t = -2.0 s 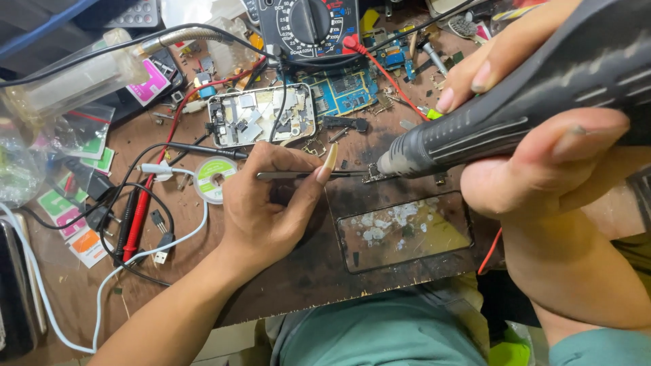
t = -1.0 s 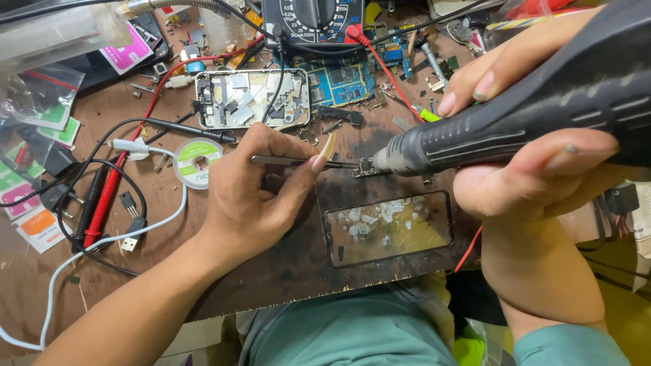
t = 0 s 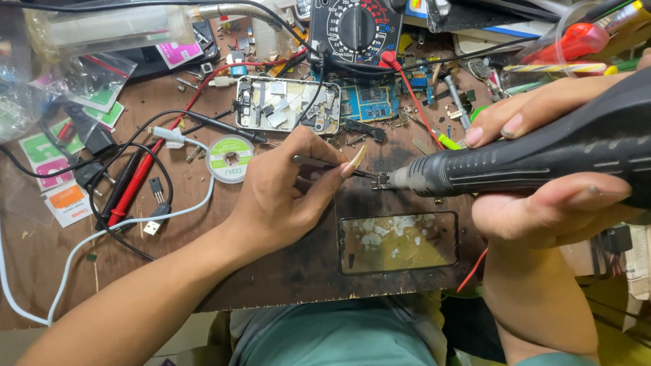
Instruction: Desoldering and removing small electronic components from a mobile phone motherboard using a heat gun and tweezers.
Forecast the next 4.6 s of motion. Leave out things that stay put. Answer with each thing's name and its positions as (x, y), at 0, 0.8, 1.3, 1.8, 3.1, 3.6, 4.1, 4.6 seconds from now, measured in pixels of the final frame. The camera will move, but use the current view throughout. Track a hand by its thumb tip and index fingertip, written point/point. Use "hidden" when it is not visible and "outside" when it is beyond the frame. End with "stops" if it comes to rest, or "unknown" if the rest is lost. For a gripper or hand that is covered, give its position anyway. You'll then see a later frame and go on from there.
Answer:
black heat gun: (534, 155) (506, 162) (502, 160) (497, 160) stops
right hand: (609, 181)/(581, 90) (598, 177)/(540, 147) (596, 172)/(532, 139) (589, 174)/(527, 138) (580, 182)/(525, 141) (580, 174)/(526, 131) (578, 181)/(523, 138) (578, 181)/(523, 139)

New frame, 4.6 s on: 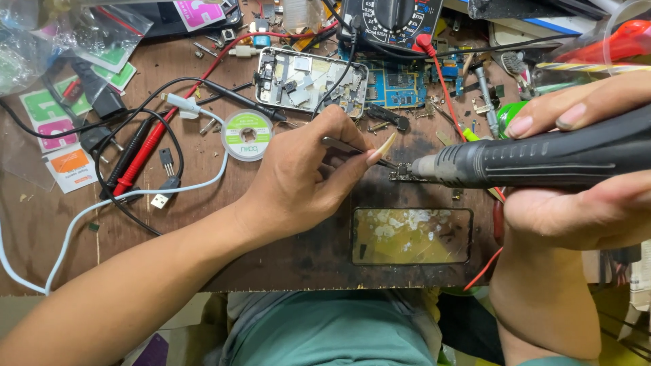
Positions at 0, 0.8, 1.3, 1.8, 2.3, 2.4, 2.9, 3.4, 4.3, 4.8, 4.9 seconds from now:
black heat gun: (541, 159) (548, 159) (542, 160) (542, 162) (554, 158) (553, 158) (553, 157) (545, 161) (566, 155) (588, 149) (584, 152)
right hand: (649, 184)/(570, 137) outside/(576, 144) (649, 191)/(564, 140) outside/(567, 146) outside/(581, 145) outside/(589, 153) outside/(584, 151) outside/(574, 133) outside/(584, 136) outside/(611, 137) outside/(588, 134)

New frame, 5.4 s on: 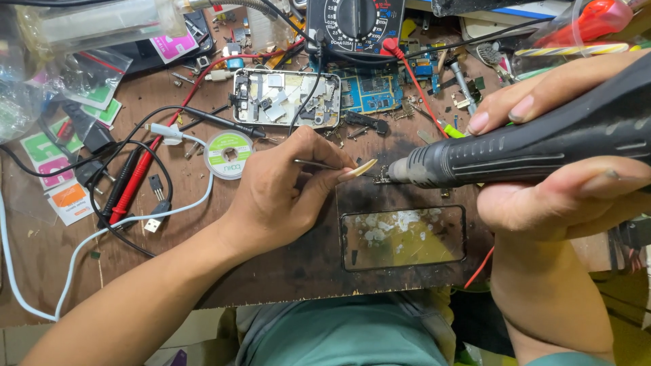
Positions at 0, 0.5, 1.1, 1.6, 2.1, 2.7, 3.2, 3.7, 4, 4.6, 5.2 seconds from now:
black heat gun: (527, 145) (522, 149) (524, 146) (523, 148) (522, 152) (520, 151) (522, 148) (554, 144) (567, 145) (529, 145) (509, 153)
metal tweezers: (334, 169) (332, 168) (333, 169) (324, 160) (316, 165) (320, 169) (322, 170) (325, 169) (326, 170) (330, 168) (325, 166)
left hand: (341, 169)/(337, 165) (342, 169)/(334, 164) (338, 170)/(336, 166) (337, 157)/(324, 152) (330, 157)/(320, 161) (333, 162)/(328, 162) (336, 165)/(329, 163) (338, 165)/(328, 166) (339, 165)/(327, 168) (342, 166)/(334, 165) (339, 163)/(332, 161)
right hand: (607, 168)/(568, 134) (598, 180)/(555, 157) (617, 162)/(539, 129) (611, 171)/(545, 136) (624, 172)/(542, 134) (623, 170)/(534, 134) (617, 169)/(536, 133) (627, 168)/(585, 127) (644, 157)/(557, 108) (611, 153)/(544, 131) (610, 185)/(532, 119)

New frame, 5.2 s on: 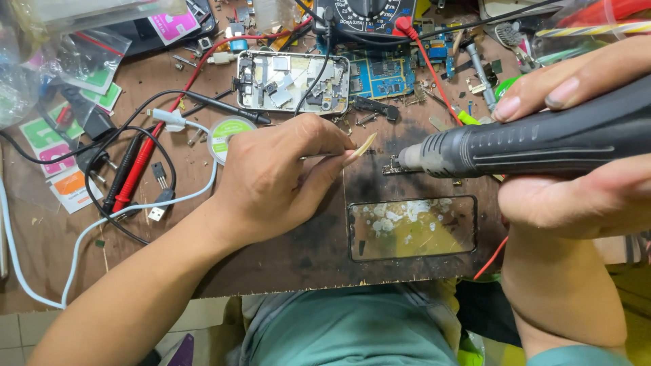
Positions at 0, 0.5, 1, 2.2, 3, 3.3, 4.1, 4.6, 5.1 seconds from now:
black heat gun: (533, 140) (534, 138) (531, 142) (554, 138) stops
metal tweezers: (334, 154) (327, 154) (333, 159) (346, 163) (331, 150) (331, 154) (334, 154) (334, 155) (343, 172)
left hand: (347, 151)/(340, 149) (346, 148)/(338, 146) (351, 157)/(344, 152) (362, 166)/(344, 162) (349, 151)/(332, 148) (346, 152)/(333, 151) (348, 152)/(340, 150) (348, 153)/(341, 149) (358, 170)/(346, 167)
right hand: outside/(558, 103) outside/(563, 100) (644, 185)/(565, 132) outside/(566, 116) outside/(579, 117) (636, 171)/(601, 145) outside/(587, 123) (649, 171)/(594, 136) outside/(600, 138)

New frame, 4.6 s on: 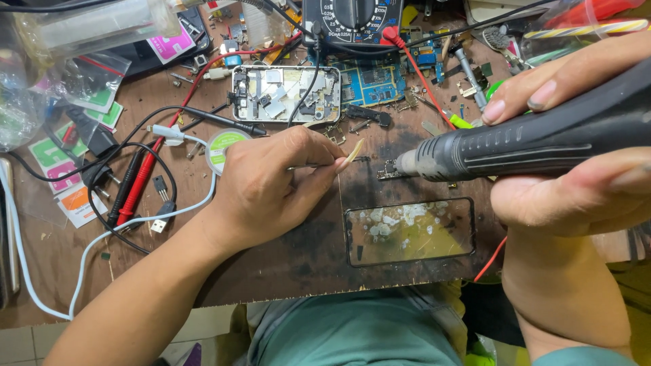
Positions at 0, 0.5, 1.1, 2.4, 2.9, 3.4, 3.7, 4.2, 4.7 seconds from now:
metal tweezers: (325, 164) (334, 180) (338, 182) (340, 183) (339, 183) (332, 177) stops
left hand: (339, 162)/(332, 158) (348, 178)/(337, 176) (354, 179)/(343, 179) (356, 181)/(346, 178) (355, 180)/(344, 180) (344, 171)/(335, 170) stops
right hand: (617, 173)/(571, 139) (621, 173)/(577, 140) (615, 174)/(571, 138) (616, 173)/(571, 139) (619, 170)/(558, 131) (616, 176)/(570, 145) (621, 170)/(562, 126) (623, 172)/(558, 126) (623, 168)/(551, 125)

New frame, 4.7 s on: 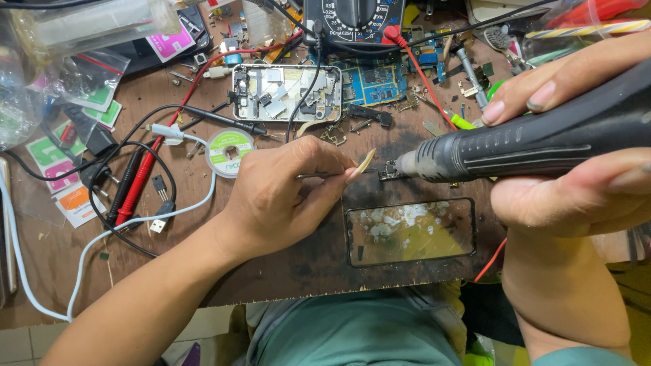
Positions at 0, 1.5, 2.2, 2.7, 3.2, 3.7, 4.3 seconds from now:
metal tweezers: (335, 175) (336, 178) (342, 186) stops
left hand: (350, 172)/(340, 169) (350, 175)/(341, 170) (358, 186)/(349, 180) stops
right hand: (631, 168)/(555, 125) (621, 174)/(572, 136) (620, 173)/(559, 132) (623, 177)/(567, 138) (617, 174)/(568, 138) (619, 172)/(565, 135) (621, 174)/(570, 139)

